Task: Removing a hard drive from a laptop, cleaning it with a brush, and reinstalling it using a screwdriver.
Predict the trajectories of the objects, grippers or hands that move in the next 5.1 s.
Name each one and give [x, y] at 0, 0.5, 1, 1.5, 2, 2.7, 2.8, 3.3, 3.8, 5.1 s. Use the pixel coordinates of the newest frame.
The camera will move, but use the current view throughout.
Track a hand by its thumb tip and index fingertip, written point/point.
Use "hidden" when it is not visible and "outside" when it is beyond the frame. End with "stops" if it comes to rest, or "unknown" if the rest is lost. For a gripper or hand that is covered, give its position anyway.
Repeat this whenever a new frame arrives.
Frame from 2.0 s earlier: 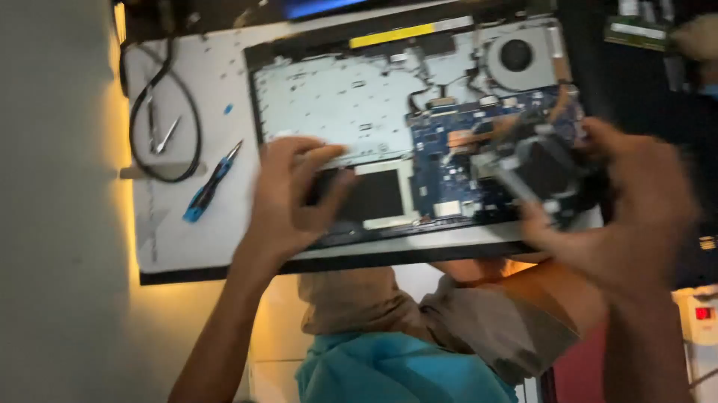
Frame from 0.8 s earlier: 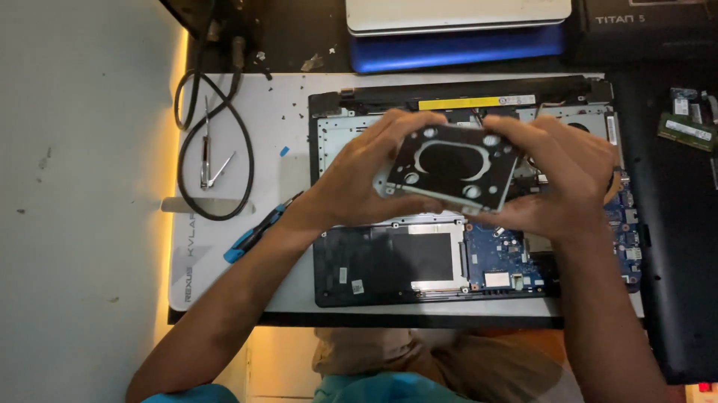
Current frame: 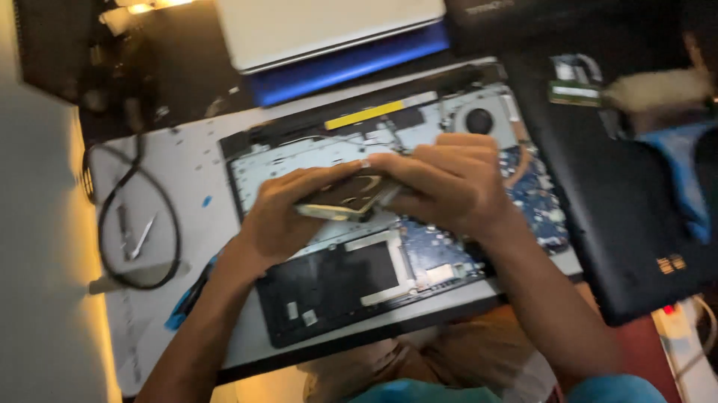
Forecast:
hard drive in metal caddy: [349, 195] [289, 142] [323, 170] [207, 186] [135, 261] [98, 269] [97, 272] [118, 274] [111, 273] [118, 278]
wide blue-handled paintbrush: [671, 137] [671, 137] [701, 175] [423, 146] [100, 188] [59, 179] [53, 187] [47, 197] [54, 188] [87, 181]
left hand: [342, 224]/[354, 165] [290, 180]/[278, 190] [302, 182]/[303, 194] [216, 215]/[200, 180] [117, 251]/[105, 214] [79, 268]/[57, 237] [79, 270]/[53, 239] [99, 263]/[74, 229] [97, 273]/[81, 240] [103, 277]/[92, 242]
right hand: [378, 198]/[373, 157] [646, 181]/[678, 170] outside [512, 74]/[476, 11] [99, 226]/[24, 168] [46, 219]/outside [49, 229]/outside [32, 251]/outside [55, 231]/outside [119, 205]/[42, 151]

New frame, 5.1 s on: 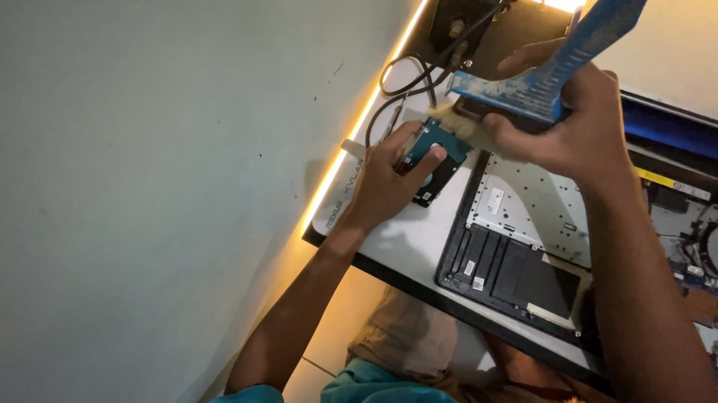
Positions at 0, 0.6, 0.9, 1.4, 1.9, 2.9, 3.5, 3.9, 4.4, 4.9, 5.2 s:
wide blue-handled paintbrush: [512, 98] [509, 104] [508, 102] [502, 105] [501, 102] [508, 100] [501, 94] [504, 91] [502, 90] [503, 79] [502, 77]
left hand: [439, 156]/[438, 129] [433, 159]/[428, 130] [434, 164]/[426, 132] [426, 162]/[419, 136] [429, 162]/[420, 135] [429, 163]/[419, 136] [428, 160]/[417, 135] [426, 160]/[416, 134] [426, 161]/[417, 133] [427, 160]/[419, 130] [421, 156]/[409, 130]
right hand: [494, 124]/[513, 64] [489, 129]/[509, 69] [490, 131]/[504, 74] [478, 135]/[493, 76] [482, 126]/[503, 75] [480, 120]/[505, 69] [474, 115]/[503, 66] [480, 115]/[507, 65] [475, 115]/[505, 66] [482, 102]/[513, 51] [475, 97]/[507, 53]

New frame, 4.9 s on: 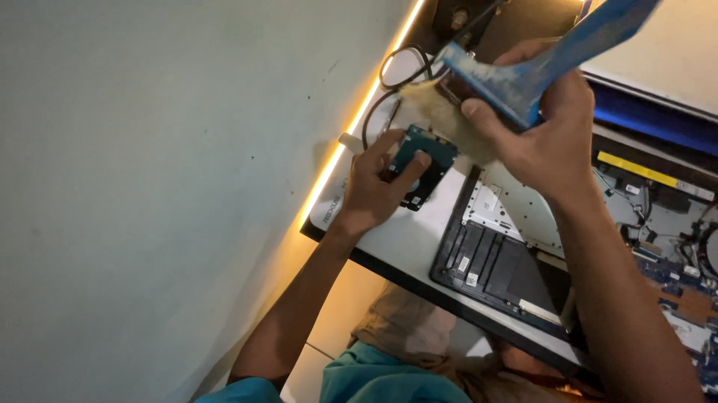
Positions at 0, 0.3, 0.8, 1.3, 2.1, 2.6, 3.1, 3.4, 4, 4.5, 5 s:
wide blue-handled paintbrush: [496, 86] [493, 85] [466, 97] [469, 94] [460, 100] [459, 103] [469, 99] stops
right hand: [475, 108]/[506, 59] [467, 105]/[499, 61] [456, 117]/[472, 72] [453, 112]/[474, 73] [451, 118]/[459, 88] [446, 122]/[458, 81] [453, 122]/[471, 73] [452, 120]/[472, 75] [455, 116]/[474, 77] [457, 121]/[478, 74] [454, 112]/[473, 79]

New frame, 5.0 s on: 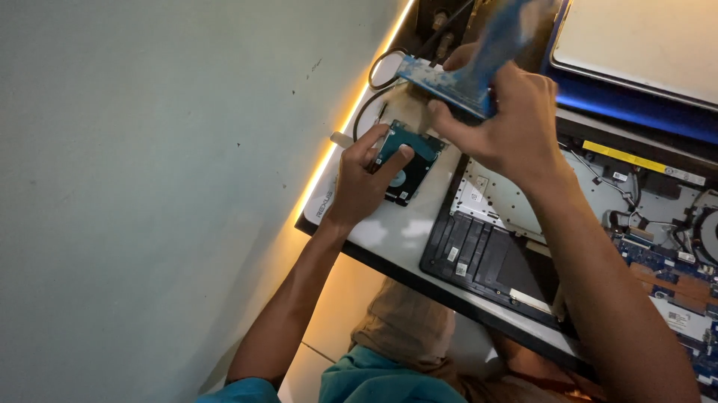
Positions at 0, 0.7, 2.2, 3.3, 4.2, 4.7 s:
hard drive in metal caddy: [404, 162] [405, 163] [387, 143] [388, 135] [388, 164] [387, 141]
wide blue-handled paintbrush: [451, 85] [462, 80] [468, 69] [471, 74] [441, 107] [503, 57]
left hand: [408, 154]/[407, 136] [409, 154]/[408, 135] [379, 121]/[394, 103] [348, 99]/[393, 105] [346, 110]/[397, 125] [378, 114]/[405, 109]
right hand: [437, 102]/[453, 68] [443, 105]/[458, 56] [454, 89]/[482, 43] [450, 94]/[476, 44] [424, 128]/[442, 74] [484, 69]/[511, 29]

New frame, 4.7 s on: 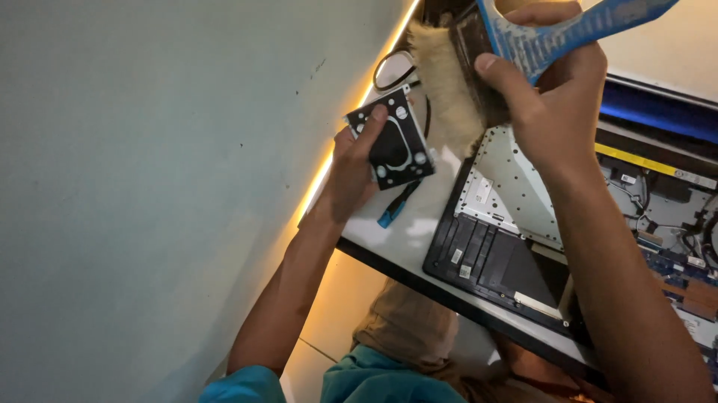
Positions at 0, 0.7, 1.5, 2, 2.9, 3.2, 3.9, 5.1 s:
hard drive in metal caddy: [390, 140] [396, 153] [621, 296] outside [577, 195] [581, 203] [582, 218] [611, 225]
wide blue-handled paintbrush: [513, 54] [507, 55] outside outside outside outside outside outside
left hand: [382, 112]/[409, 107] [390, 123]/[401, 133] [661, 293]/[653, 279] outside [599, 176]/[604, 166] [603, 186]/[603, 175] [594, 199]/[618, 169] [571, 257]/[653, 200]
right hand: [490, 67]/[519, 27] [484, 62]/[514, 17] outside outside outside outside [609, 244]/[624, 225] [586, 259]/[677, 201]

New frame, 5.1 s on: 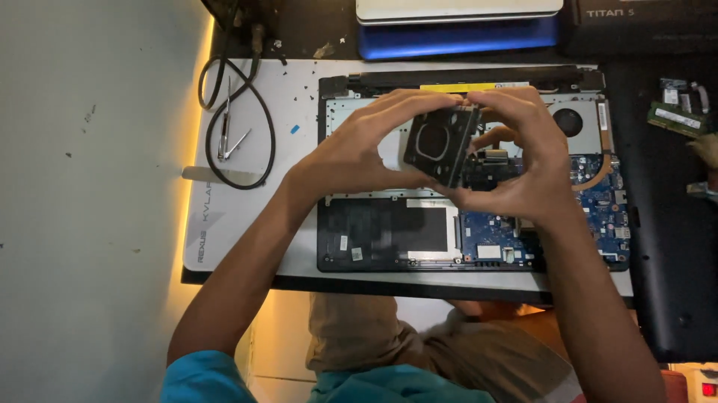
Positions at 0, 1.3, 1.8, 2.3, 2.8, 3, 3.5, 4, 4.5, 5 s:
hard drive in metal caddy: [441, 143] [444, 147] [414, 177] [411, 220] [411, 220] [406, 221] [407, 220] [410, 219] [405, 221] [405, 221]
left hand: [430, 189]/[452, 105] [425, 179]/[450, 104] [411, 225]/[441, 143] [407, 251]/[425, 187] [412, 253]/[438, 189] [405, 254]/[434, 191] [412, 252]/[435, 188] [418, 251]/[437, 189] [360, 259]/[343, 215] [376, 256]/[364, 220]
right hand: [443, 183]/[476, 95] [440, 178]/[464, 106] [488, 164]/[514, 70] [469, 133]/[482, 65] [450, 138]/[454, 83] [449, 139]/[451, 83] [443, 140]/[439, 90] [433, 138]/[429, 104] [426, 144]/[425, 114] [413, 159]/[424, 114]

